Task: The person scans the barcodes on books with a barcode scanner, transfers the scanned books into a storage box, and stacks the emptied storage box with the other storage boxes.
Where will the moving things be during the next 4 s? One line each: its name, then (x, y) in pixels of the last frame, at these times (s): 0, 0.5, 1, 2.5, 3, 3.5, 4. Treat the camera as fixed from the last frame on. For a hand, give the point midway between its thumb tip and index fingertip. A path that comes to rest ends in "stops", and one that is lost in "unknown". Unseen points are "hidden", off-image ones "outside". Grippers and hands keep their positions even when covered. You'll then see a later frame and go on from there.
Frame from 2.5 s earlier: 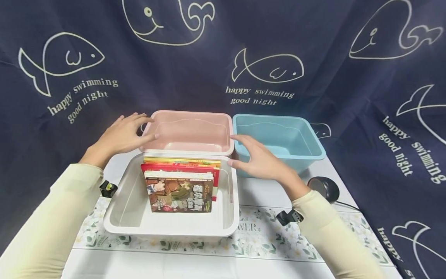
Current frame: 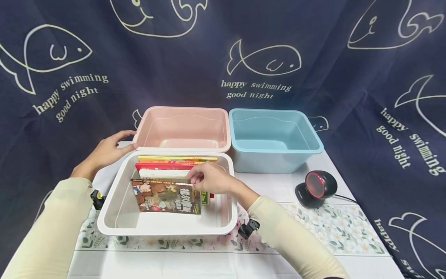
brown illustrated book: (167, 197) (166, 203) hidden (254, 159) (289, 193) (289, 214) (287, 204)

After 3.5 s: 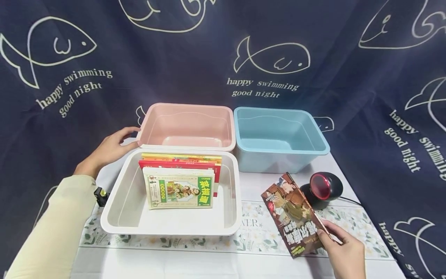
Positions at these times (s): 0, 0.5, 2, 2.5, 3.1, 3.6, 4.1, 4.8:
brown illustrated book: (295, 215) (292, 206) (225, 118) (201, 123) (185, 134) (188, 143) hidden hidden
right hand: (325, 225) (327, 215) (258, 110) (227, 107) (207, 120) (201, 140) (202, 147) (201, 141)

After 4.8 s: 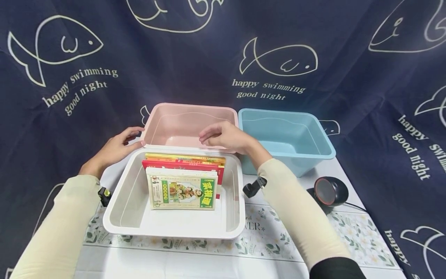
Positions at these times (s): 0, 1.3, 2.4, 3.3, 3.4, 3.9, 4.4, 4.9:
cream book with green and yellow title: (183, 192) (183, 192) (173, 200) (181, 184) (182, 180) (214, 152) (260, 157) (289, 183)
right hand: (205, 142) (214, 177) (195, 192) (209, 173) (214, 169) (252, 150) (298, 161) (325, 191)

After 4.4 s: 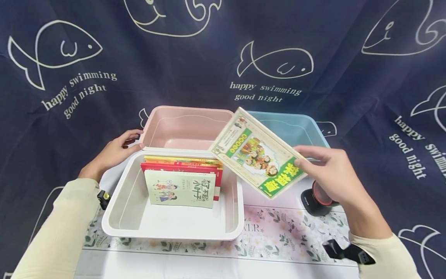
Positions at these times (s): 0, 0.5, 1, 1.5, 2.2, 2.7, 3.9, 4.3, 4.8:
cream book with green and yellow title: (259, 153) (288, 179) (304, 205) (306, 212) (283, 150) (243, 110) (186, 133) (182, 144) (183, 144)
right hand: (296, 157) (324, 186) (334, 210) (337, 218) (326, 155) (283, 109) (211, 126) (205, 143) (205, 147)

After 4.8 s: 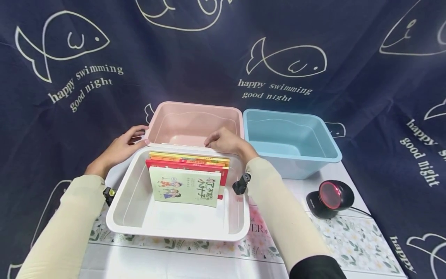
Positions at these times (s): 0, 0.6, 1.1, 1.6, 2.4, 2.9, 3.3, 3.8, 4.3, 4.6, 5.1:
pale green book with cartoon children: (185, 187) (185, 187) (185, 187) (183, 188) (179, 193) (180, 196) (184, 185) (220, 152) (282, 163) (303, 187) (313, 215)
right hand: (211, 145) (217, 154) (218, 174) (216, 174) (203, 185) (203, 182) (213, 170) (260, 147) (320, 170) (340, 196) (345, 226)

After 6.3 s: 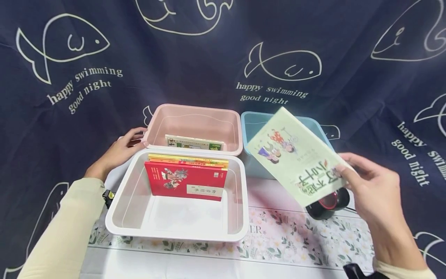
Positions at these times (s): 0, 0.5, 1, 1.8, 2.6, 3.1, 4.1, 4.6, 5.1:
pale green book with cartoon children: (298, 157) (252, 120) (219, 110) (202, 121) (192, 136) (192, 142) (187, 145) (192, 143) (192, 143)
right hand: (340, 162) (291, 117) (250, 99) (225, 104) (213, 122) (211, 137) (209, 145) (218, 145) (226, 168)

